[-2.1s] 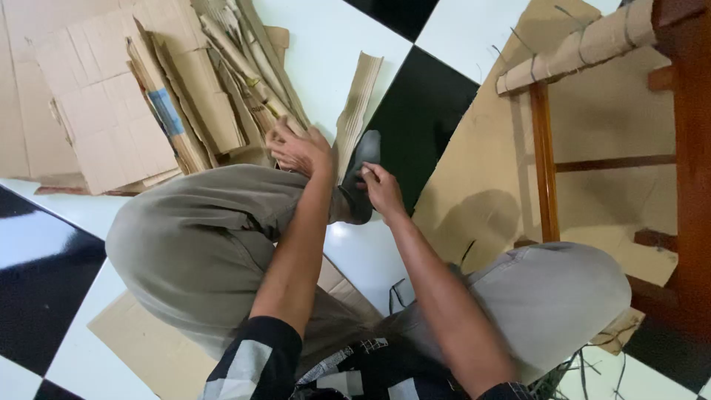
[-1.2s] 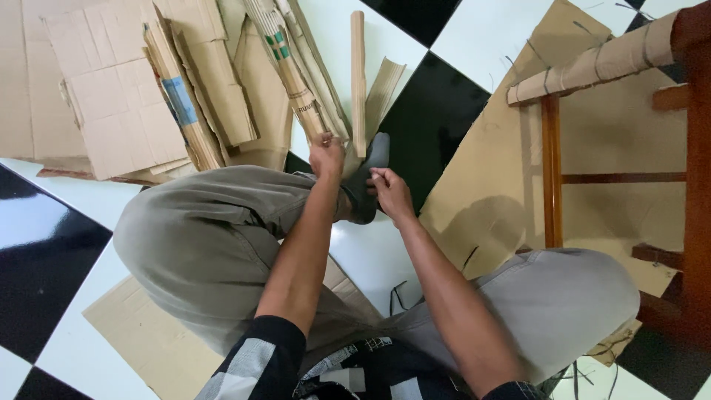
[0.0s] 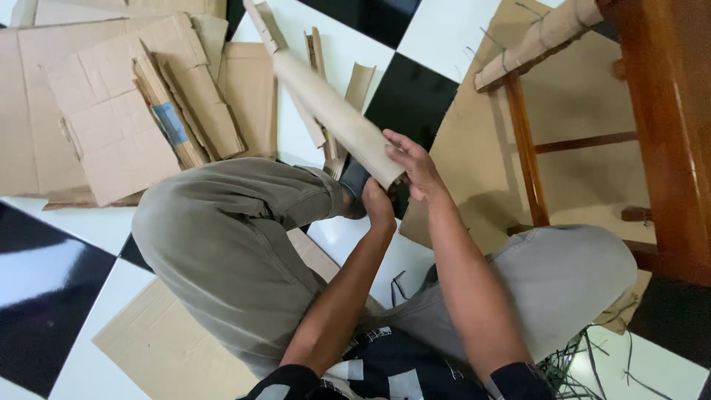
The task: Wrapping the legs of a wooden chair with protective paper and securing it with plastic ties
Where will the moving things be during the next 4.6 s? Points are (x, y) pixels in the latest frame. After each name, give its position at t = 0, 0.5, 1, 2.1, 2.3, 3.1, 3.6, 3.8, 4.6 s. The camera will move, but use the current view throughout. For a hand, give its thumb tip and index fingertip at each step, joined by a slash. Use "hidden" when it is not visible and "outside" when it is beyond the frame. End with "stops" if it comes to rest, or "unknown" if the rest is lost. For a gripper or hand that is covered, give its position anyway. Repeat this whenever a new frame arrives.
pale corrugated wrapping sheet: (339, 118) (394, 122) (430, 121) (505, 184) (532, 226) (501, 295) (562, 255) (587, 253) (597, 218)
green-printed cardboard strip: hidden (386, 149) (416, 142) (560, 122) stops
left hand: (366, 173)/(371, 171) (389, 178)/(397, 187) (414, 194)/(421, 203) (494, 268)/(488, 265) (488, 300)/(490, 305) (462, 329)/(469, 304) (647, 269)/(652, 248) (617, 256)/(655, 236) (608, 241)/(615, 209)
right hand: (388, 147)/(388, 133) (414, 167)/(415, 166) (467, 147)/(449, 154) (514, 210)/(523, 206) (548, 227)/(562, 226) (548, 243)/(562, 235) (617, 270)/(590, 278) (656, 282)/(621, 273) (658, 249)/(648, 228)

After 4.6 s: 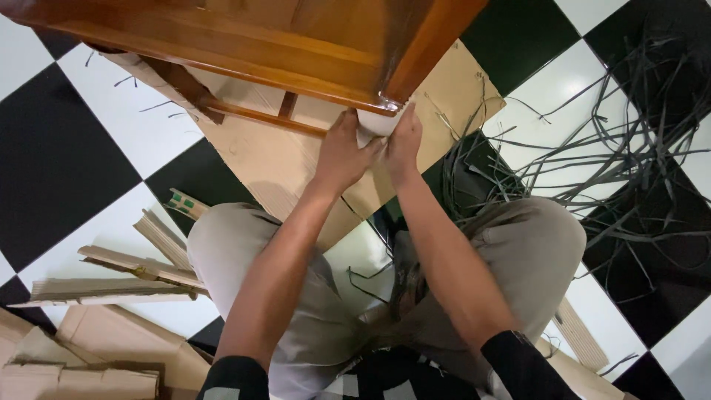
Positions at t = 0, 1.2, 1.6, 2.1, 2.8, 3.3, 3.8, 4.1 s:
pale corrugated wrapping sheet: (375, 124) (377, 115) (378, 115) (374, 113) (365, 114) (362, 117) (367, 122) (367, 122)
left hand: (383, 143)/(364, 118) (406, 124)/(368, 89) (403, 121)/(357, 92) (406, 116)/(379, 87) (378, 115)/(378, 97) (386, 120)/(328, 89) (363, 167)/(332, 159) (382, 186)/(376, 179)
right hand: (414, 103)/(393, 101) (377, 147)/(380, 109) (364, 125)/(384, 96) (353, 131)/(370, 95) (360, 144)/(377, 101) (409, 193)/(420, 184) (421, 188)/(424, 183) (432, 184)/(433, 179)

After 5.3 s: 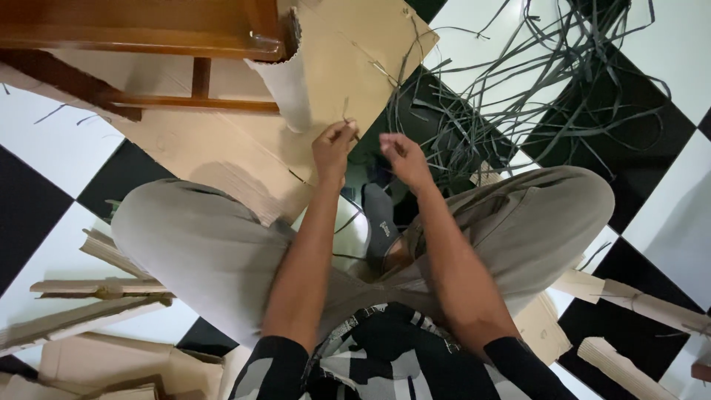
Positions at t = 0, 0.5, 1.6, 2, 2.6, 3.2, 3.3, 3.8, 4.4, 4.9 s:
pale corrugated wrapping sheet: (287, 88) (287, 88) (270, 67) (269, 61) (272, 66) (267, 64) (267, 62) (273, 59) (268, 68) (268, 68)
black plastic tie: (358, 133) (344, 129) (301, 54) (297, 54) (304, 53) (302, 60) (301, 60) (291, 70) (286, 74) (283, 79)
left hand: (354, 122)/(354, 123) (325, 114)/(324, 116) (300, 64)/(280, 49) (295, 67)/(271, 42) (262, 70)/(272, 50) (239, 57)/(239, 54) (226, 63)/(236, 67) (271, 83)/(274, 76) (281, 89)/(277, 85) (281, 82)/(277, 80)
right hand: (384, 146)/(381, 139) (363, 138)/(366, 144) (292, 82)/(277, 36) (266, 76)/(272, 31) (267, 75)/(275, 27) (272, 76)/(277, 30) (273, 76)/(274, 30) (285, 73)/(290, 39) (309, 83)/(296, 68) (311, 102)/(296, 90)

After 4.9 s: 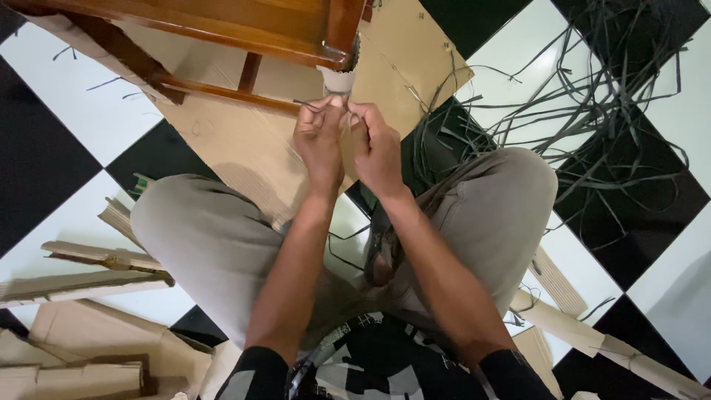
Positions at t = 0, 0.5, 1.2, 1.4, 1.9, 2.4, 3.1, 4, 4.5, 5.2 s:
left hand: (335, 100)/(331, 97) (337, 105)/(331, 112) (346, 119)/(343, 118) (343, 117)/(324, 105) (343, 121)/(348, 122) (341, 116)/(345, 123) (319, 103)/(340, 102) (350, 117)/(347, 113) (328, 111)/(328, 112) (349, 137)/(348, 135)
right hand: (359, 123)/(348, 110) (350, 134)/(340, 130) (338, 106)/(339, 113) (344, 105)/(344, 112) (354, 124)/(351, 128) (357, 117)/(344, 108) (354, 112)/(353, 114) (363, 119)/(354, 112) (379, 89)/(386, 92) (368, 78)/(369, 78)

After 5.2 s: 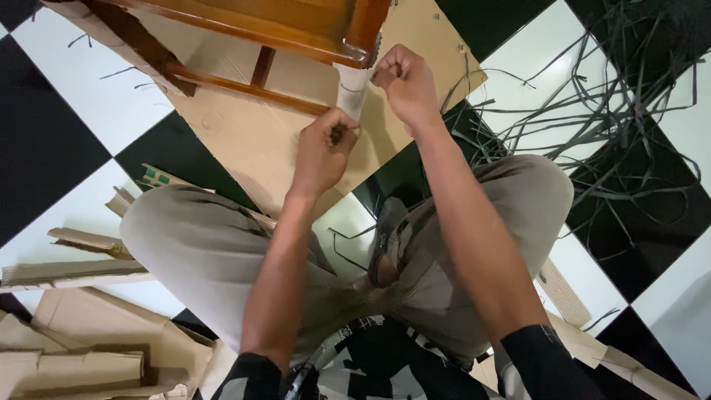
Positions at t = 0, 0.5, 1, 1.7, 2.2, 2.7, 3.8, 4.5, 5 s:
left hand: (356, 135)/(356, 133) (351, 127)/(345, 130) (355, 115)/(353, 120) (350, 96)/(362, 87) (348, 89)/(354, 86) (350, 92)/(354, 88) (350, 101)/(351, 93) (340, 94)/(337, 88) (348, 91)/(344, 90)
right hand: (377, 76)/(377, 76) (380, 97)/(376, 89) (364, 98)/(359, 89) (369, 96)/(362, 95) (365, 102)/(364, 92) (365, 98)/(368, 93) (362, 105)/(356, 94) (368, 99)/(372, 89) (365, 107)/(367, 105)

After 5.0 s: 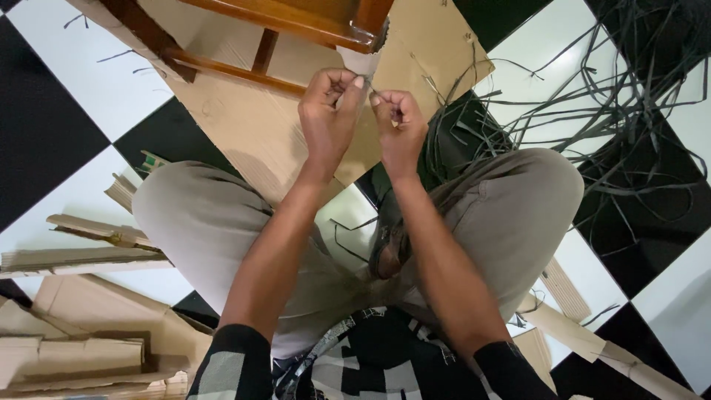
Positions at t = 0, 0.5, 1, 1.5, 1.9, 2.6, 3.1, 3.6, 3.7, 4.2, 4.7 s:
black plastic tie: (353, 228) (353, 228) (353, 228) (353, 228) (353, 228) (353, 228) (353, 228) (336, 225) (337, 223) (350, 156) (306, 146)
left hand: (359, 84)/(355, 83) (353, 78)/(351, 76) (346, 74)/(345, 72) (330, 92)/(332, 89) (344, 127)/(342, 125) (332, 172)/(330, 167) (302, 186)/(304, 184) (326, 175)/(325, 175) (328, 175)/(327, 175) (366, 168)/(365, 157) (274, 128)/(279, 120)
right hand: (375, 101)/(377, 100) (386, 99)/(389, 104) (388, 105)/(390, 107) (413, 104)/(410, 111) (390, 126)/(388, 136) (344, 163)/(349, 171) (334, 190)/(335, 187) (351, 225)/(355, 220) (350, 224)/(355, 221) (360, 144)/(361, 147) (371, 149)/(366, 155)

